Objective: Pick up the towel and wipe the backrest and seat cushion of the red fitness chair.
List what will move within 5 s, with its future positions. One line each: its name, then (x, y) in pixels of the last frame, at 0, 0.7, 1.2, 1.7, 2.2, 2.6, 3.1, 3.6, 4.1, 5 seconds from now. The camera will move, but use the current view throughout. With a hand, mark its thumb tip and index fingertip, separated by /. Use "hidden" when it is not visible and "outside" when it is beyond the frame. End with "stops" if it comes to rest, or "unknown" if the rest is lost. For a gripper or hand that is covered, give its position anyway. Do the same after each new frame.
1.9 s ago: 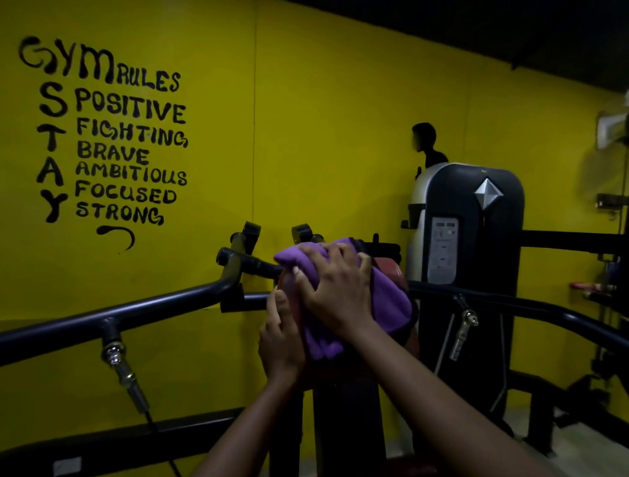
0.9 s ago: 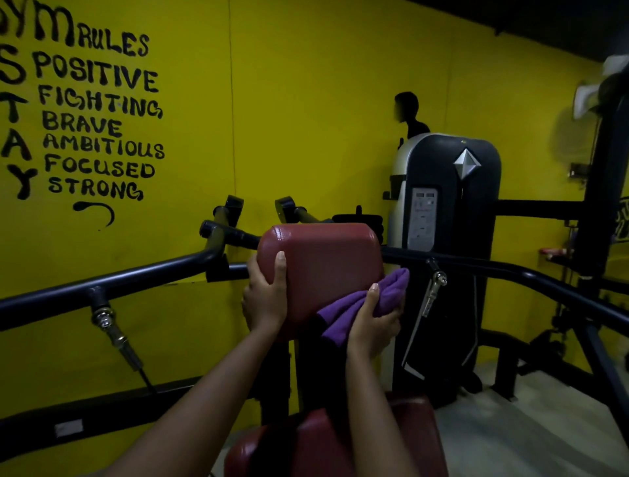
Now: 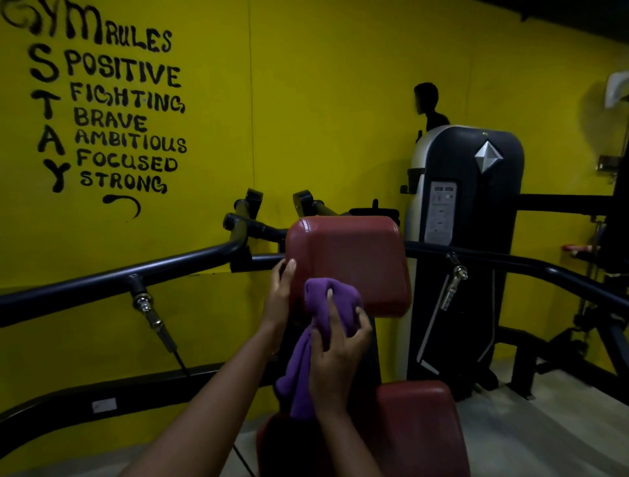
purple towel: (319, 329) (333, 295) (375, 270) (351, 323) outside outside hidden hidden outside outside
left hand: (294, 257)/(296, 259) (265, 255)/(293, 258) (304, 254)/(291, 256) (299, 280)/(292, 279) (313, 422)/(314, 417) outside unknown
right hand: (309, 319)/(330, 289) (303, 299)/(298, 266) (366, 250)/(379, 230) (337, 308)/(341, 270) (409, 452)/(387, 394) outside unknown

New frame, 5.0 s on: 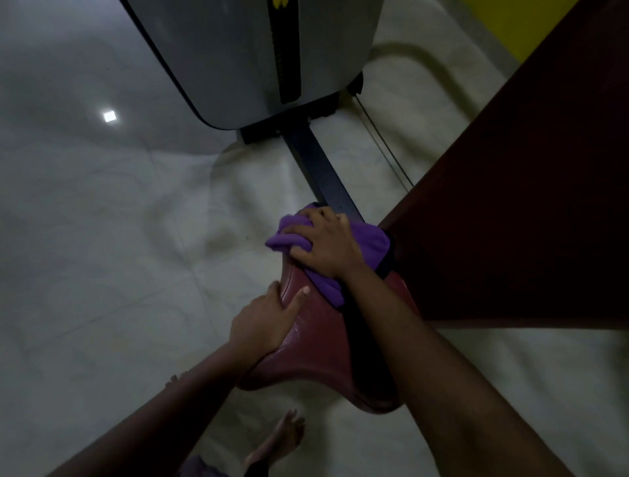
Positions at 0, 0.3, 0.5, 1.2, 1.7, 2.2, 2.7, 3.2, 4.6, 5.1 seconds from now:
purple towel: (331, 251) (359, 241) (380, 265) (401, 294) (397, 374) (309, 374) (284, 371) (288, 345) (281, 356) outside
left hand: (307, 288)/(285, 292) (314, 284)/(286, 284) (314, 283)/(287, 287) (315, 285)/(287, 290) (317, 289)/(285, 292) (318, 289)/(298, 295) (255, 286)/(257, 289) (244, 272)/(261, 294) (222, 301)/(227, 284) outside
right hand: (292, 247)/(287, 233) (333, 216)/(341, 202) (357, 230)/(373, 219) (389, 248)/(396, 249) (431, 345)/(447, 355) (339, 352)/(371, 400) (305, 349)/(346, 361) (230, 342)/(253, 325) (267, 331)/(290, 287) outside

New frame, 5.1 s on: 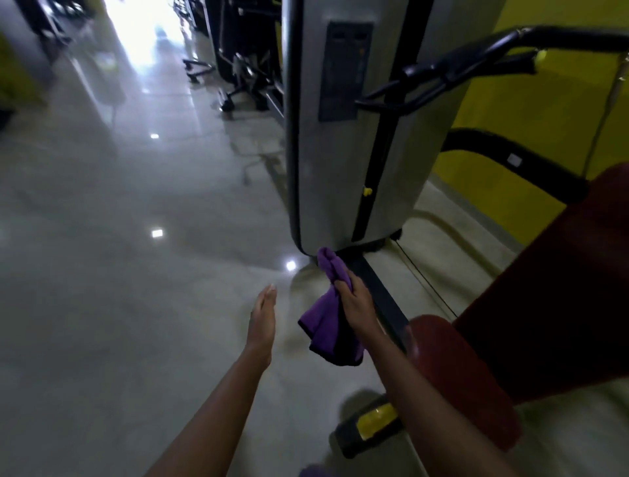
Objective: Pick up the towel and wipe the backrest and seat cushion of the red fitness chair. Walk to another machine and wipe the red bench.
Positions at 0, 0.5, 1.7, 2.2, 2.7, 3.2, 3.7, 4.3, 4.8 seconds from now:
purple towel: (334, 313) (228, 165) (186, 50) (195, 34) (228, 21) (262, 20) (281, 18) (293, 23) (298, 19)
left hand: (267, 283)/(266, 279) (172, 144)/(175, 148) (161, 32)/(167, 37) (178, 13)/(184, 18) (219, 4)/(225, 9) (256, 1)/(261, 6) (287, 15)/(292, 20) (292, 18)/(297, 25) (294, 19)/(298, 27)
right hand: (330, 277)/(328, 268) (230, 139)/(226, 135) (190, 36)/(191, 34) (200, 21)/(201, 18) (233, 14)/(233, 8) (266, 10)/(269, 10) (282, 12)/(289, 13) (291, 22)/(296, 18) (296, 18)/(301, 13)

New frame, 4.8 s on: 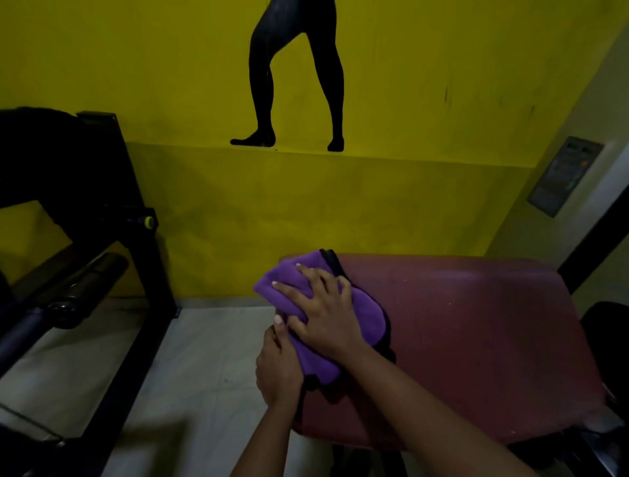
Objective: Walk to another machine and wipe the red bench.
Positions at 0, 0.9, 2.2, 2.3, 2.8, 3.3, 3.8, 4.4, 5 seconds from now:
purple towel: (322, 313) (370, 397) (418, 392) (441, 405) (505, 342) (509, 300) (519, 401) (536, 313) (566, 349)
left hand: (275, 320)/(275, 321) (323, 388)/(290, 364) (365, 377)/(345, 335) (380, 383)/(359, 340) (435, 366)/(411, 326) (432, 367)/(412, 325) (462, 374)/(443, 333) (503, 357)/(483, 314) (505, 358)/(485, 314)
right hand: (289, 312)/(281, 278) (339, 399)/(344, 350) (387, 390)/(395, 344) (409, 409)/(405, 359) (463, 341)/(460, 299) (485, 286)/(475, 256) (498, 400)/(497, 350) (516, 300)/(506, 265) (561, 335)/(577, 312)

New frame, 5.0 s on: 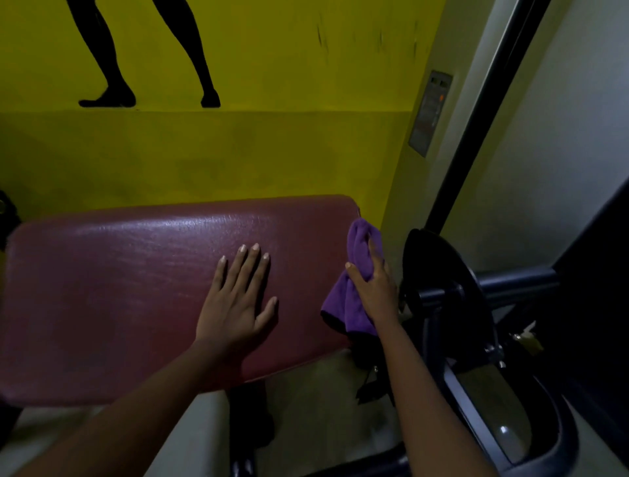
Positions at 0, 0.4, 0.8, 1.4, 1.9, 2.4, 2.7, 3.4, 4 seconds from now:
purple towel: (356, 280) (341, 345) (270, 374) (250, 386) outside outside (191, 420) (118, 423) outside
left hand: (273, 297)/(262, 255) (274, 297)/(263, 256) (204, 330)/(213, 291) (130, 360)/(147, 314) (69, 398)/(99, 354) (60, 475)/(116, 439) (138, 406)/(184, 376) (61, 393)/(103, 391) outside/(31, 298)
right hand: (349, 267)/(370, 242) (338, 321)/(373, 309) (263, 344)/(310, 338) (258, 364)/(292, 351) (75, 460)/(108, 410) (93, 476)/(83, 426) (177, 357)/(159, 327) (177, 354)/(155, 324) (25, 310)/(42, 266)

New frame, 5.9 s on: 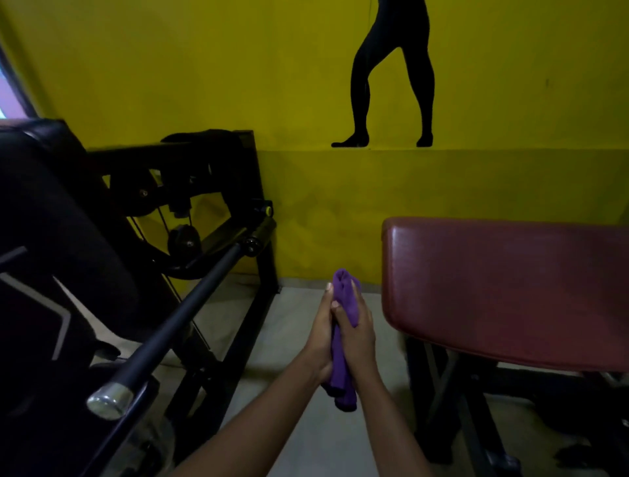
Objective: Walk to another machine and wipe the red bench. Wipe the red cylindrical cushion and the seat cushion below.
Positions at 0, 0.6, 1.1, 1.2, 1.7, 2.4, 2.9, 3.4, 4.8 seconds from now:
purple towel: (342, 334) (344, 247) (369, 197) (374, 184) (404, 182) (499, 188) (520, 207) (516, 218) (538, 224)
left hand: (335, 290)/(363, 295) (308, 215)/(308, 216) (342, 171)/(343, 175) (347, 164)/(349, 169) (392, 157)/(395, 162) (507, 162)/(515, 168) (565, 190)/(581, 199) (558, 213)/(607, 209) (582, 234)/outside
right hand: (333, 302)/(350, 279) (341, 221)/(353, 212) (372, 167)/(382, 169) (378, 160)/(388, 162) (411, 161)/(423, 166) (518, 172)/(527, 175) (543, 195)/(556, 205) (531, 209)/(536, 219) (583, 217)/(578, 229)

